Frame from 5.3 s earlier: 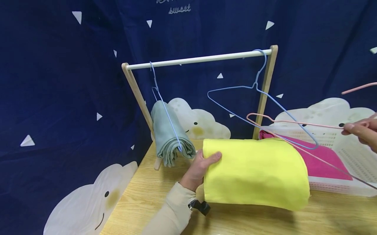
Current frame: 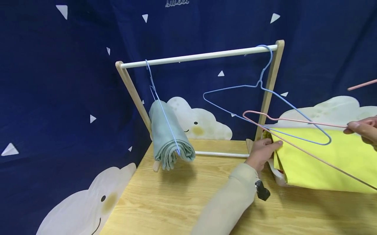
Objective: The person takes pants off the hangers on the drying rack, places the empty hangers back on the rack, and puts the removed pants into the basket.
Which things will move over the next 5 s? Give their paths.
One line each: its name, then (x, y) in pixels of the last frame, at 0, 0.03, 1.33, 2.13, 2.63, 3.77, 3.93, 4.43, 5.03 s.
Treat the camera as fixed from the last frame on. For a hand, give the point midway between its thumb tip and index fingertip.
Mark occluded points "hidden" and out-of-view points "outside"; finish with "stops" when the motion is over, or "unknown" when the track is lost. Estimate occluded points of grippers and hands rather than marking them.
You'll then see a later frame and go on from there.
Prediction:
yellow folded pants: (327, 160) (326, 160) (307, 165) stops
pink wire hanger: (327, 138) (326, 138) (295, 128) (255, 117) (238, 103) (219, 102) stops
left hand: (282, 144) (281, 144) (232, 156) (220, 166) (223, 175) (215, 179) (214, 178) (215, 179) (219, 183)
right hand: (351, 122) (351, 122) (300, 121) (257, 110) (240, 92) (218, 90) (217, 92) (225, 86) (287, 63)

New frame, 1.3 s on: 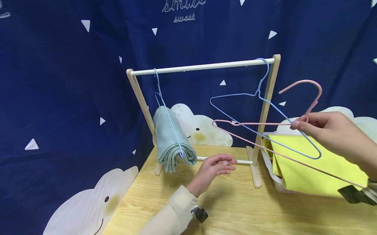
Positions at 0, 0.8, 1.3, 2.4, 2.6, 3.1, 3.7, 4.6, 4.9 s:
pink wire hanger: (292, 134) (255, 123) (238, 110) (220, 109) stops
left hand: (232, 160) (221, 169) (223, 177) (215, 181) (215, 181) (215, 181) (220, 185) (222, 184) (213, 171)
right hand: (295, 127) (255, 116) (240, 100) (220, 97) (219, 99) (227, 93) (283, 74) (267, 89) (267, 90)

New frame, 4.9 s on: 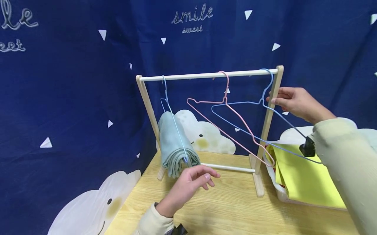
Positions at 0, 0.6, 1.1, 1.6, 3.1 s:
left hand: (216, 175) (179, 128) (169, 100) (171, 96) unknown

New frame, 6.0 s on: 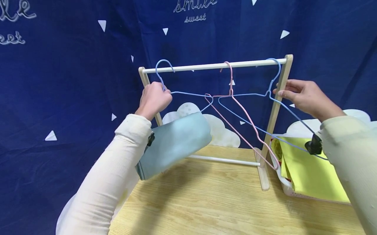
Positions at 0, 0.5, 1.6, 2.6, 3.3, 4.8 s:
gray-green folded pants: (174, 145) (171, 145) (181, 157) (204, 161) (218, 161) (229, 172)
blue wire hanger: (169, 106) (165, 110) (185, 124) (208, 124) (221, 129) (228, 134)
left hand: (166, 95) (165, 99) (188, 115) (211, 120) (222, 121) (231, 124)

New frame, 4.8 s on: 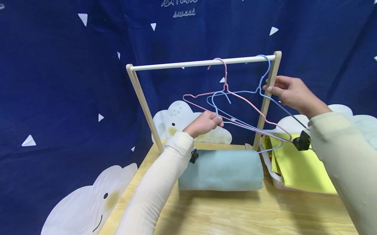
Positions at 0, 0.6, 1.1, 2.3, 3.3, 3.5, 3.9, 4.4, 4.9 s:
gray-green folded pants: (221, 170) (220, 171) (218, 170) (214, 170) (214, 170) stops
right hand: (267, 85) (275, 87) (300, 84) (259, 166) (240, 161) (238, 161) (235, 162) stops

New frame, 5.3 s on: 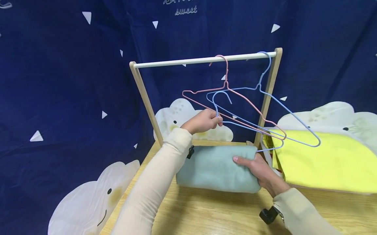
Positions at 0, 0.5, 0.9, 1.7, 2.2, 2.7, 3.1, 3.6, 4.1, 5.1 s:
gray-green folded pants: (218, 168) (220, 170) (223, 169) (227, 170) (228, 173) (227, 174) (227, 173) (227, 172) (228, 172) (230, 173)
right hand: (235, 158) (237, 158) (240, 158) (246, 159) (250, 157) (243, 161) (244, 160) stops

